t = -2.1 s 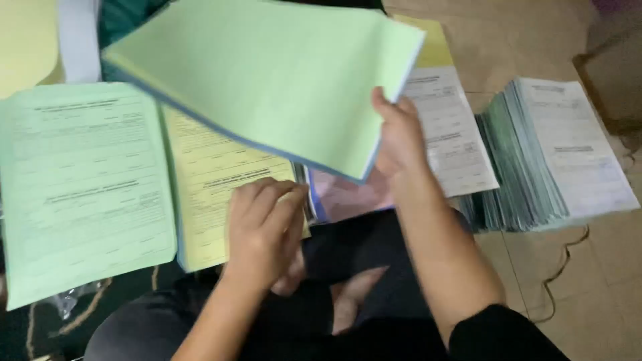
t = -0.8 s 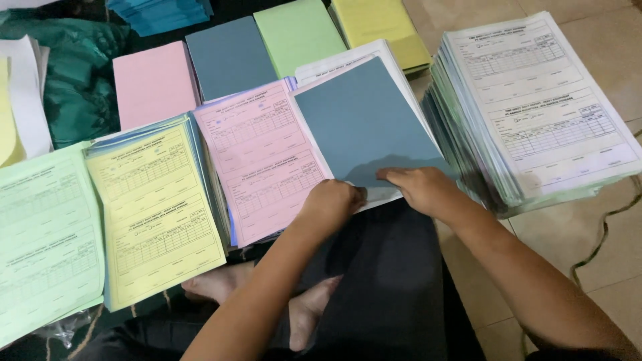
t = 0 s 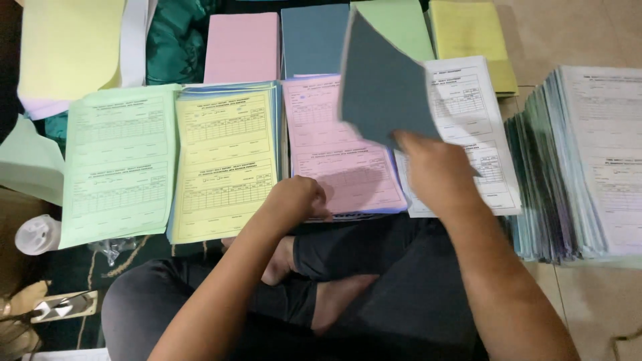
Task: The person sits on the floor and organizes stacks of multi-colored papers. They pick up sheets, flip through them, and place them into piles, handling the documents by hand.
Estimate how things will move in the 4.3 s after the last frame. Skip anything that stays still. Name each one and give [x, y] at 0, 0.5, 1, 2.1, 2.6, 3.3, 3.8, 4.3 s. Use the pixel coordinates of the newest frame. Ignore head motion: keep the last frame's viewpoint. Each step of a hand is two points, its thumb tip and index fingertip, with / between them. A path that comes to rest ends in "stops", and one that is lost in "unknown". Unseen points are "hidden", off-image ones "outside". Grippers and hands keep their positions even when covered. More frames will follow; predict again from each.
bundle of colored sheets with blue cover: [389, 92] [336, 139] [327, 140] [214, 108] [191, 162] [85, 158] [121, 129] [473, 62]
left hand: [326, 215]/[321, 204] [313, 206]/[317, 211] [311, 209]/[310, 207] [213, 244]/[204, 228] [185, 222]/[181, 227] [93, 236]/[91, 233] [73, 216]/[76, 202] [433, 224]/[424, 206]
right hand: [408, 147]/[395, 141] [354, 197]/[346, 193] [337, 196]/[330, 187] [265, 168]/[251, 162] [232, 224]/[222, 201] [116, 201]/[110, 196] [174, 133]/[186, 139] [515, 142]/[487, 117]

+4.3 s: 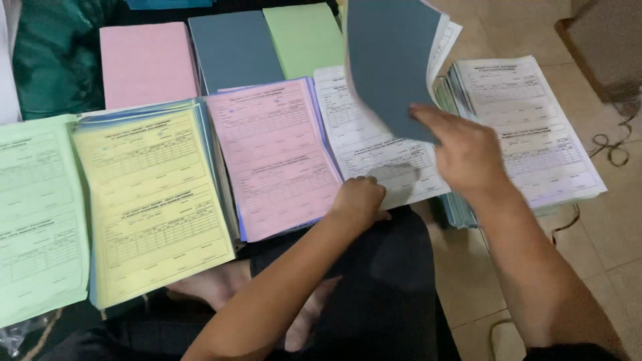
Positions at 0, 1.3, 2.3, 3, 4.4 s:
bundle of colored sheets with blue cover: [393, 62] [271, 148] [258, 159] [278, 160] [226, 165]
left hand: [383, 215]/[372, 200] [276, 232]/[272, 219] [265, 232]/[261, 235] [339, 359]/[332, 332] [164, 289]/[155, 283]
right hand: [440, 130]/[414, 111] [306, 195]/[289, 192] [285, 221]/[280, 213] [298, 218]/[290, 207] [260, 186]/[258, 172]

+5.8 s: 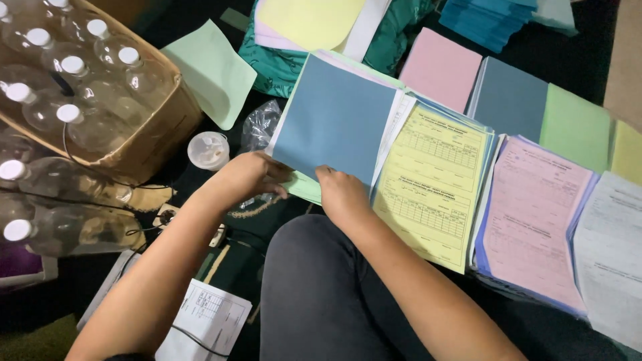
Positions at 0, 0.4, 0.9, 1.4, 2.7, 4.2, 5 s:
bundle of colored sheets with blue cover: [336, 122] [337, 127] [353, 125] outside [612, 197] [541, 205] [511, 177]
left hand: [289, 200]/[289, 179] [269, 189]/[275, 184] [305, 152]/[303, 156] [614, 311]/[616, 307] [499, 278]/[491, 262] [509, 272]/[509, 268] [389, 246]/[385, 227]
right hand: [330, 184]/[322, 178] [319, 186]/[317, 174] [322, 188]/[318, 185] outside [614, 274]/[599, 244] [534, 265]/[529, 255] [562, 209]/[554, 187]

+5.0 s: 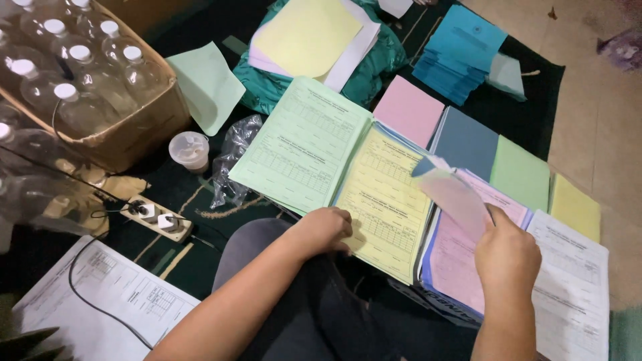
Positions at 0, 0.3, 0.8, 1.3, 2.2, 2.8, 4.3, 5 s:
bundle of colored sheets with blue cover: [453, 196] [507, 191] [397, 189] [388, 187] [326, 102] [306, 138] [588, 294] [486, 239]
left hand: [348, 255]/[347, 238] [339, 242]/[343, 238] [342, 237]/[344, 239] [352, 228]/[347, 232] [252, 190]/[254, 171] [256, 166]/[261, 164] [550, 330]/[546, 330] [440, 297]/[437, 284]
right hand: [491, 224]/[487, 207] [548, 207]/[558, 216] [392, 251]/[377, 229] [368, 242]/[373, 228] [325, 162]/[316, 151] [287, 190]/[291, 176] [575, 358]/[569, 340] [498, 305]/[478, 284]

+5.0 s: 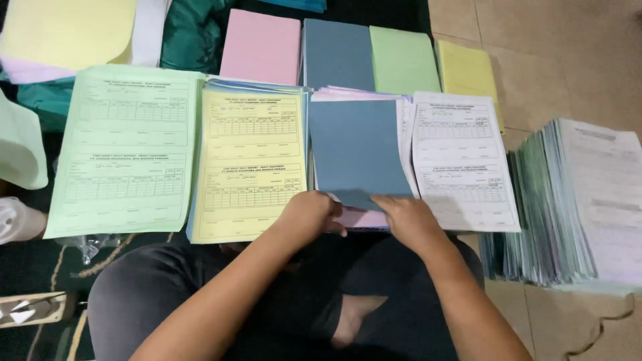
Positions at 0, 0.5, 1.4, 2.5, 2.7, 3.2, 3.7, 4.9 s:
bundle of colored sheets with blue cover: [359, 152] [352, 154] [238, 149] [56, 60] [87, 138] [125, 136] [512, 74] [397, 118]
left hand: [341, 231]/[336, 218] [343, 205]/[338, 211] [228, 250]/[224, 227] [100, 235]/[93, 208] [90, 225]/[90, 217] [101, 202]/[93, 185] [427, 212]/[438, 214] [350, 232]/[345, 218]
right hand: [392, 210]/[369, 199] [368, 216]/[374, 207] [278, 208]/[260, 196] [134, 151]/[113, 135] [132, 193]/[113, 183] [141, 150]/[160, 153] [583, 130]/[574, 130] [429, 180]/[409, 162]

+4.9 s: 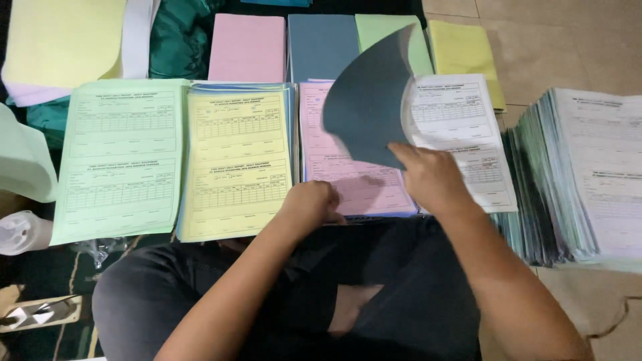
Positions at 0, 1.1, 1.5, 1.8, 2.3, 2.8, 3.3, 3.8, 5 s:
bundle of colored sheets with blue cover: [373, 102] [338, 144] [259, 89] [238, 145] [216, 152] [227, 147] [76, 145] [81, 158] [454, 85]
left hand: [338, 221]/[333, 208] [330, 194]/[328, 204] [222, 243]/[211, 217] [221, 246]/[214, 224] [216, 234]/[212, 231] [134, 206]/[117, 199] [78, 241]/[80, 228] [86, 239]/[88, 225] [425, 207]/[427, 211]
right hand: [411, 164]/[389, 146] [376, 199]/[377, 188] [297, 162]/[293, 152] [262, 181]/[276, 185] [238, 201]/[256, 197] [257, 172]/[274, 161] [110, 198]/[113, 193] [125, 213]/[121, 204] [537, 139]/[498, 115]

